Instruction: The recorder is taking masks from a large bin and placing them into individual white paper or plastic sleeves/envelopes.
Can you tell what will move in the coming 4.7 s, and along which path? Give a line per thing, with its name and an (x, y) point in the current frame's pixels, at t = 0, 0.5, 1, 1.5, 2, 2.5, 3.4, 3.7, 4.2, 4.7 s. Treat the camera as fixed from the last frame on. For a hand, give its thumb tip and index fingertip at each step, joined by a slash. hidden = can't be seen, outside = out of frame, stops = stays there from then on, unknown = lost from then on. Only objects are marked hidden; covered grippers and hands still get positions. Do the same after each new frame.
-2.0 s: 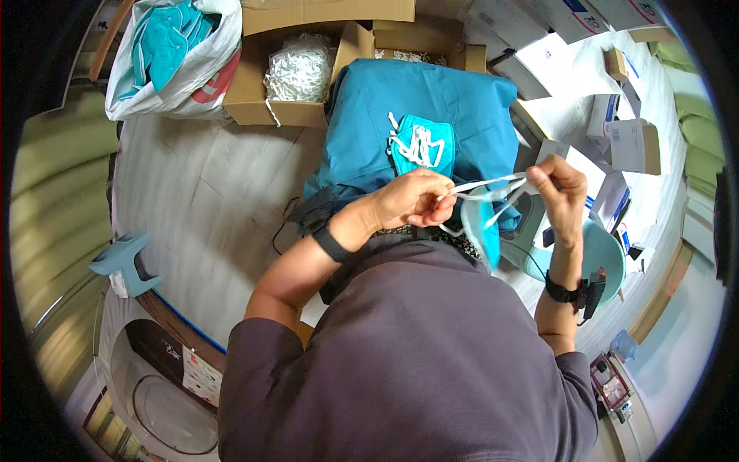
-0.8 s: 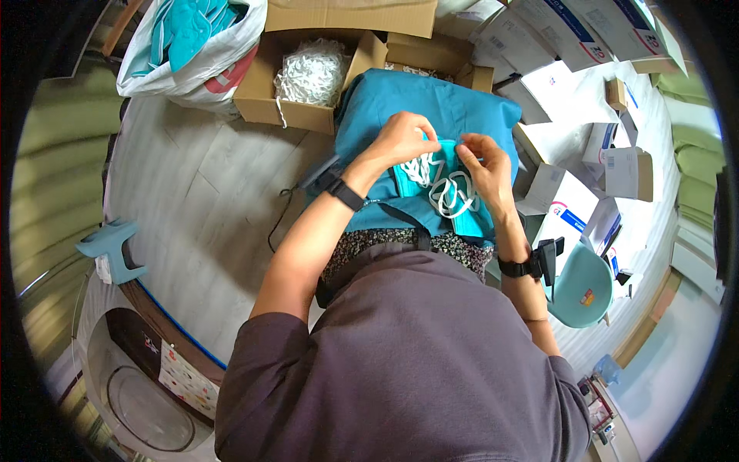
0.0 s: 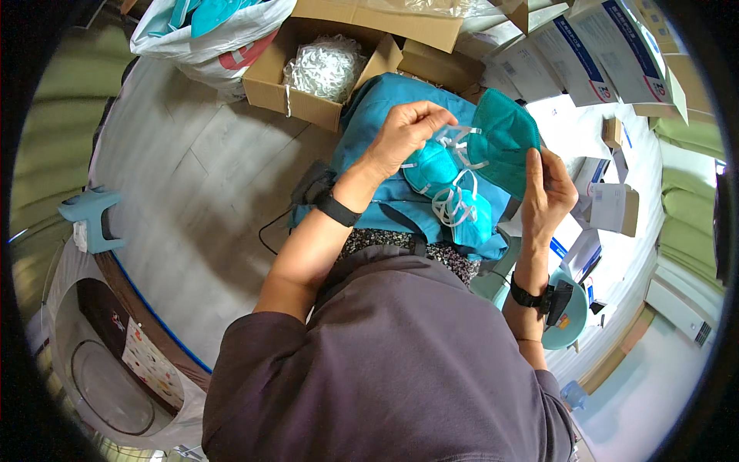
teal folded face mask: (503, 141) (501, 145) (502, 143) (536, 151) (497, 164) (493, 166) (467, 177) (461, 175) (458, 192) (468, 167)
teal folded face mask: (428, 166) (428, 166) (428, 166) (428, 166) (428, 166) (428, 166) (428, 166) (433, 152) (455, 122) (501, 142)
left hand: (447, 117)/(453, 126) (469, 144)/(461, 143) (475, 178)/(471, 179) (387, 107)/(392, 136) (466, 156)/(466, 179) (468, 168)/(453, 190) (391, 157)/(395, 174) (436, 166)/(439, 187) (441, 208)/(440, 215) (473, 148)/(469, 142)
right hand: (533, 152)/(532, 148) (530, 152)/(529, 148) (530, 147)/(524, 150) (550, 163)/(543, 161) (503, 160)/(509, 138) (492, 166)/(497, 166) (444, 253)/(448, 245) (444, 139)/(449, 131) (479, 119)/(481, 108) (518, 114)/(516, 100)

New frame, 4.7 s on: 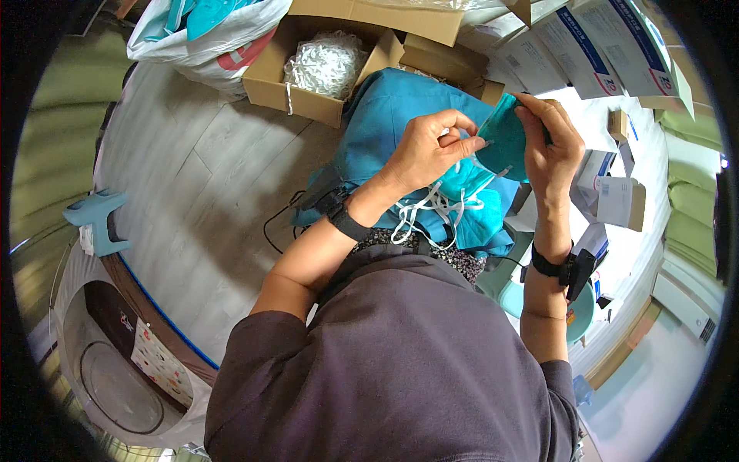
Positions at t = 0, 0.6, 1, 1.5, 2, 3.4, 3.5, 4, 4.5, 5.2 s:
teal folded face mask: (506, 139) (507, 140) (525, 167) (479, 176) (510, 185) (493, 200) (492, 202) (496, 184) (496, 183) (485, 195)
left hand: (478, 145)/(473, 138) (498, 185)/(492, 183) (418, 134)/(435, 160) (472, 159)/(472, 178) (468, 173)/(455, 193) (439, 189)/(429, 209) (442, 184)/(435, 203) (436, 182)/(442, 195) (454, 174)/(451, 190) (434, 165)/(437, 175)
right hand: (522, 110)/(520, 95) (518, 102)/(516, 97) (521, 139)/(518, 134) (479, 171)/(468, 160) (515, 150)/(510, 156) (497, 160)/(493, 166) (488, 164)/(484, 170) (470, 195)/(466, 192) (464, 200)/(463, 200) (440, 192)/(439, 195)

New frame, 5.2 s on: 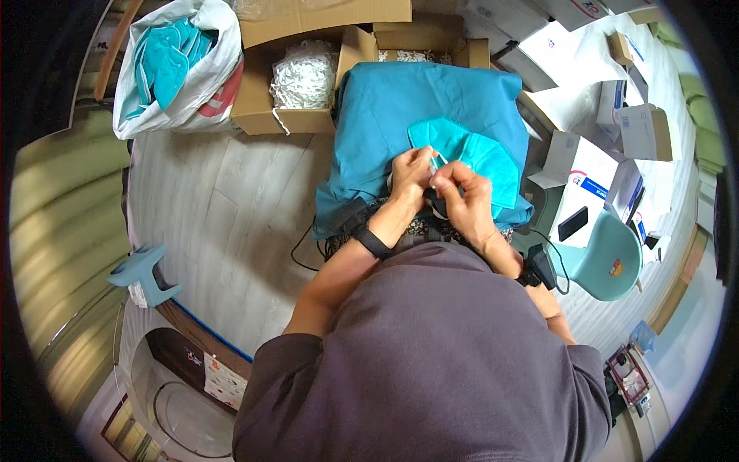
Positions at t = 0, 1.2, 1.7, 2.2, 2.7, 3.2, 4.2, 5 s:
teal folded face mask: (487, 167) (464, 150) (467, 147) (455, 118) (451, 96) (421, 97) (413, 133) (424, 127)
left hand: (430, 149)/(437, 157) (430, 50)/(434, 60) (442, 38)/(434, 39) (438, 117)/(429, 108) (443, 129)/(433, 131) (406, 114)/(404, 112) (432, 155)/(421, 127) (411, 146)/(405, 142)
right hand: (438, 178)/(438, 181) (464, 174)/(467, 175) (466, 181)/(469, 180) (482, 161)/(492, 154) (454, 140)/(462, 131) (463, 120)/(473, 120) (498, 96)/(497, 107) (444, 117)/(452, 105)

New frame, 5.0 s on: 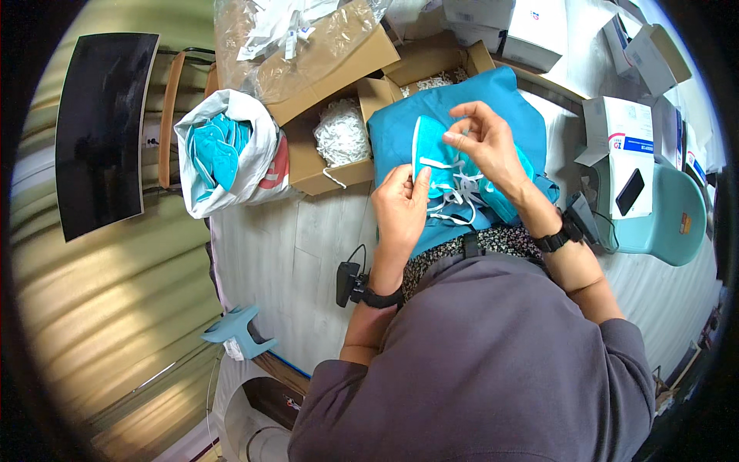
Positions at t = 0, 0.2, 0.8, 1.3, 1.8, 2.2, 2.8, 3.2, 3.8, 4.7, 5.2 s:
teal folded face mask: (508, 185) (508, 185) (508, 185) (508, 185) (500, 183) (440, 173) (420, 129) (418, 128) (427, 145) (395, 164) (425, 151)
teal folded face mask: (434, 152) (426, 151) (397, 159) (400, 183) (413, 232) (461, 225) (463, 221) (462, 223) (466, 219) (426, 243) (429, 252)
left hand: (428, 173)/(424, 171) (427, 177)/(424, 177) (407, 173)/(403, 174) (389, 198)/(384, 186) (402, 189)/(410, 171) (471, 167)/(467, 151) (434, 154)/(447, 178) (434, 155)/(449, 175) (440, 164)/(434, 184) (413, 181)/(415, 178) (429, 182)/(427, 173)
right hand: (444, 138)/(451, 124) (431, 166)/(439, 160) (423, 177)/(429, 173) (433, 139)/(425, 129) (525, 165)/(528, 152) (500, 143)/(488, 137) (451, 166)/(460, 157) (446, 163)/(454, 155) (477, 126)/(481, 130) (481, 135)/(479, 125) (449, 151)/(441, 142)

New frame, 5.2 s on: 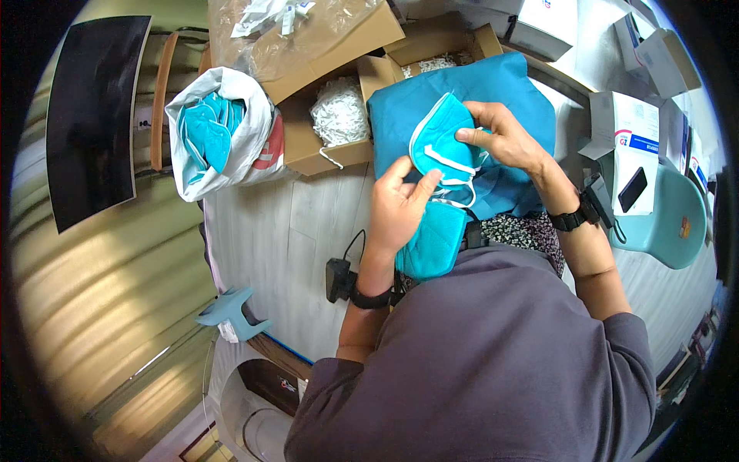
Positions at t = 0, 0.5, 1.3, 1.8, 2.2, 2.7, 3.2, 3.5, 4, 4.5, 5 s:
teal folded face mask: (443, 140) (439, 149) (400, 153) (400, 225) (417, 241) (452, 235) (462, 220) (464, 224) (447, 244) (445, 238) (417, 250)
teal folded face mask: (465, 140) (465, 140) (465, 140) (465, 140) (445, 146) (423, 171) (413, 143) (418, 138) (417, 158) (402, 164) (415, 180)
teal folded face mask: (432, 243) (443, 229) (437, 224) (398, 251) (417, 246) (453, 239) (461, 223) (463, 227) (446, 247) (443, 241) (416, 254)
left hand: (434, 169)/(432, 159) (431, 163)/(428, 182) (406, 172)/(405, 162) (370, 201)/(386, 195) (399, 187)/(406, 213) (472, 179)/(462, 162) (447, 149)/(450, 158) (453, 156)/(452, 157) (425, 173)/(436, 169) (429, 164)/(436, 166) (399, 172)/(420, 184)
right hand: (456, 137)/(448, 127) (455, 121)/(460, 120) (442, 170)/(441, 162) (502, 102)/(500, 99) (489, 140)/(495, 132) (491, 117)/(489, 102) (461, 171)/(464, 145) (465, 159)/(463, 152) (480, 121)/(475, 115) (458, 178)/(451, 174) (459, 144)/(446, 110)

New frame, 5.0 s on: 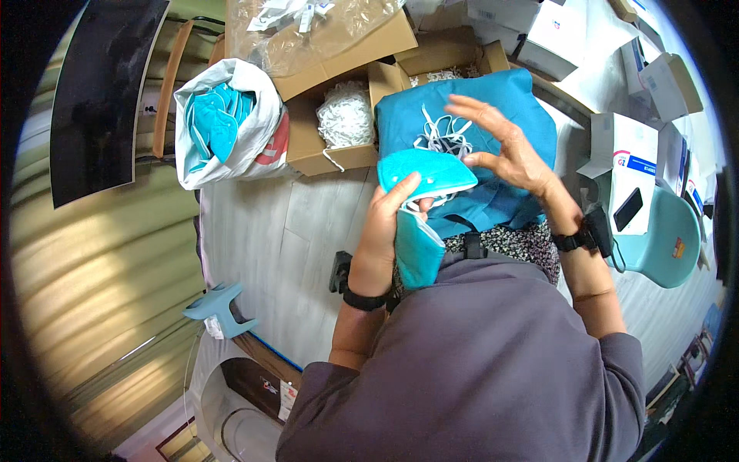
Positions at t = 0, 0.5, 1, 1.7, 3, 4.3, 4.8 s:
teal folded face mask: (418, 248) (419, 245) (421, 247) (401, 251) (187, 127) hidden hidden
teal folded face mask: (426, 173) (445, 152) (430, 163) (390, 171) (188, 127) hidden hidden
teal folded face mask: (417, 253) (417, 249) (419, 250) (400, 254) (187, 127) hidden hidden
bunch of white elastic straps: (443, 135) (443, 135) (443, 135) (443, 135) (443, 135) (360, 120) hidden
left hand: (406, 170)/(426, 184) (429, 182)/(429, 179) (416, 185)/(409, 196) (384, 191)/(389, 187) (185, 141)/(202, 142) (211, 160)/(214, 166) (328, 164)/(327, 160)
right hand: (465, 149)/(456, 115) (462, 121)/(462, 126) (489, 112)/(496, 111) (475, 137)/(475, 131) (468, 137)/(464, 136) (377, 137)/(379, 127) (406, 91)/(411, 73)

